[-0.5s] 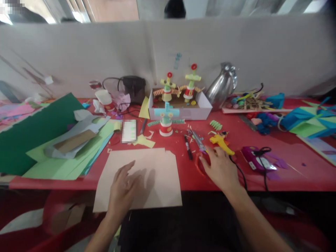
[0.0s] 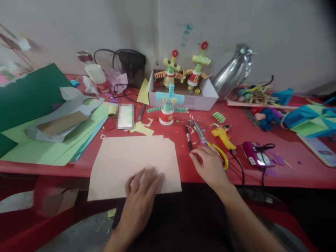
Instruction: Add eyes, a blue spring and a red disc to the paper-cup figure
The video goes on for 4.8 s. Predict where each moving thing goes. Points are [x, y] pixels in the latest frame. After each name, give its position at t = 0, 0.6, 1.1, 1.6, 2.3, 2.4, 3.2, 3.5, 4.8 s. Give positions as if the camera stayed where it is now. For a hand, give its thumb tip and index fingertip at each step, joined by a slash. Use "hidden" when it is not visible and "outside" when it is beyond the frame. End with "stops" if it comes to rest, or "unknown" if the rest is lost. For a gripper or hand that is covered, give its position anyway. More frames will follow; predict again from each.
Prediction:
peach paper sheet: [134, 165] [134, 167] [137, 166] [138, 166] [140, 172] [139, 175] [145, 160] [141, 154] [140, 151]
left hand: [151, 190]/[163, 176] [153, 187]/[166, 173] [153, 190]/[167, 174] [152, 188]/[167, 177] [86, 203]/[110, 179] [76, 204]/[100, 182] [101, 178]/[102, 174] [105, 165]/[100, 164] [169, 162]/[176, 150]
right hand: [192, 155]/[191, 154] [203, 149]/[200, 144] [192, 147]/[187, 142] [193, 184]/[174, 167] [190, 179]/[170, 174] [190, 179]/[171, 174] [185, 171]/[178, 168] [180, 158]/[180, 151] [181, 158]/[177, 152]

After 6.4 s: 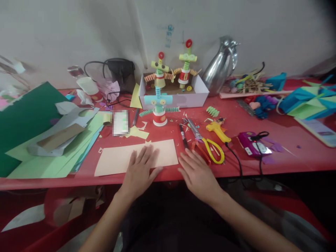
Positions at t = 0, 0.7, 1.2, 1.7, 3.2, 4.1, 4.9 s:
peach paper sheet: [135, 157] [135, 158] [135, 158] [143, 159] [113, 135] [118, 133] [120, 133]
red and yellow scissors: [199, 138] [199, 138] [199, 138] [199, 138] [199, 140] [183, 175] [184, 176]
left hand: [159, 169]/[158, 151] [160, 173]/[164, 159] [160, 167]/[165, 160] [97, 167]/[99, 166] [133, 149]/[130, 145] [132, 140]/[129, 137] [137, 146]/[135, 140]
right hand: [181, 169]/[179, 159] [176, 170]/[168, 161] [175, 168]/[170, 163] [183, 153]/[178, 153] [204, 152]/[202, 141] [219, 180]/[184, 188] [209, 171]/[181, 185]

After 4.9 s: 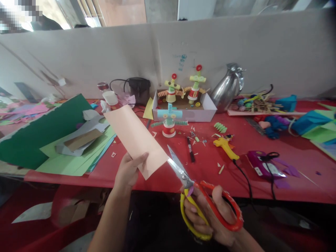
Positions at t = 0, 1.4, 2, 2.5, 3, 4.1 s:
peach paper sheet: [136, 139] [128, 142] [135, 143] [145, 150] [146, 155] [155, 159]
red and yellow scissors: [191, 187] [187, 195] [184, 190] [180, 181] [180, 183] [182, 177]
left hand: [150, 153]/[147, 147] [141, 150]/[137, 146] [147, 154]/[145, 150] [155, 166]/[154, 159] [154, 174]/[155, 165] [149, 157]/[150, 156]
right hand: [216, 185]/[187, 195] [217, 192]/[188, 206] [219, 186]/[180, 196] [211, 176]/[178, 189] [212, 177]/[181, 196] [207, 175]/[178, 192]

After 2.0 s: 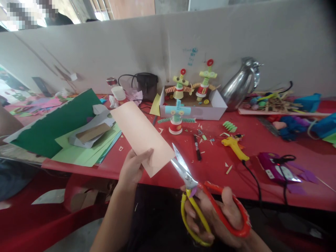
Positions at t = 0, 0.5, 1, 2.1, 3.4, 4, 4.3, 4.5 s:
peach paper sheet: [142, 137] [152, 145] [153, 149] [162, 154] [170, 168] [168, 176] [166, 178] [165, 178]
red and yellow scissors: [193, 185] [188, 177] [188, 178] [190, 173] [194, 171] [189, 170] stops
left hand: [154, 149]/[152, 145] [161, 161]/[161, 154] [161, 168]/[161, 160] [156, 151]/[157, 151] [154, 146]/[154, 148] [156, 154]/[158, 156] [155, 158]/[158, 157] [151, 148]/[153, 148]
right hand: [227, 185]/[186, 191] [220, 174]/[185, 184] [221, 175]/[187, 192] [215, 173]/[185, 188] [215, 171]/[176, 175] [223, 171]/[176, 180] unknown

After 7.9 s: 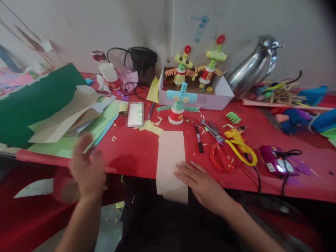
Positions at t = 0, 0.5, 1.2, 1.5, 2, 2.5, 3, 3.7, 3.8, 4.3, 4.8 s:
peach paper sheet: [172, 165] [172, 146] [173, 148] [174, 151] [176, 158] [175, 154] [177, 155] [180, 156] [179, 156] [176, 155] [179, 159]
right hand: [198, 187]/[174, 175] [182, 153]/[183, 145] [183, 152]/[181, 146] [181, 161]/[182, 150] [189, 167]/[185, 167] [188, 158]/[184, 151] [188, 160]/[181, 150] [188, 173]/[187, 157] [190, 173]/[189, 158] [190, 173]/[187, 163] [183, 159]/[185, 160]

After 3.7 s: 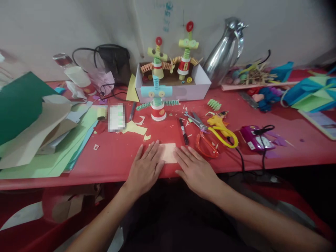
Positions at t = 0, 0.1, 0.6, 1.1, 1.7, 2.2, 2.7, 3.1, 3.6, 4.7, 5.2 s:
peach paper sheet: [165, 153] [165, 154] [163, 153] [162, 157] [157, 155] [155, 146] [155, 159] [153, 154] [155, 156] hidden hidden
left hand: [162, 162]/[166, 147] [163, 162]/[168, 148] [161, 154]/[159, 143] [164, 155]/[158, 143] [154, 147]/[151, 148] [155, 148]/[144, 139] [153, 156]/[142, 140] [157, 154]/[151, 144] [150, 149]/[143, 136] unknown
right hand: [175, 169]/[173, 153] [177, 169]/[175, 154] [176, 168]/[173, 159] [167, 157]/[169, 157] [165, 156]/[167, 161] [169, 150]/[169, 156] [168, 151]/[170, 159] [163, 155]/[167, 161] [164, 153]/[170, 161] [169, 77]/[165, 79] [147, 88]/[140, 89]

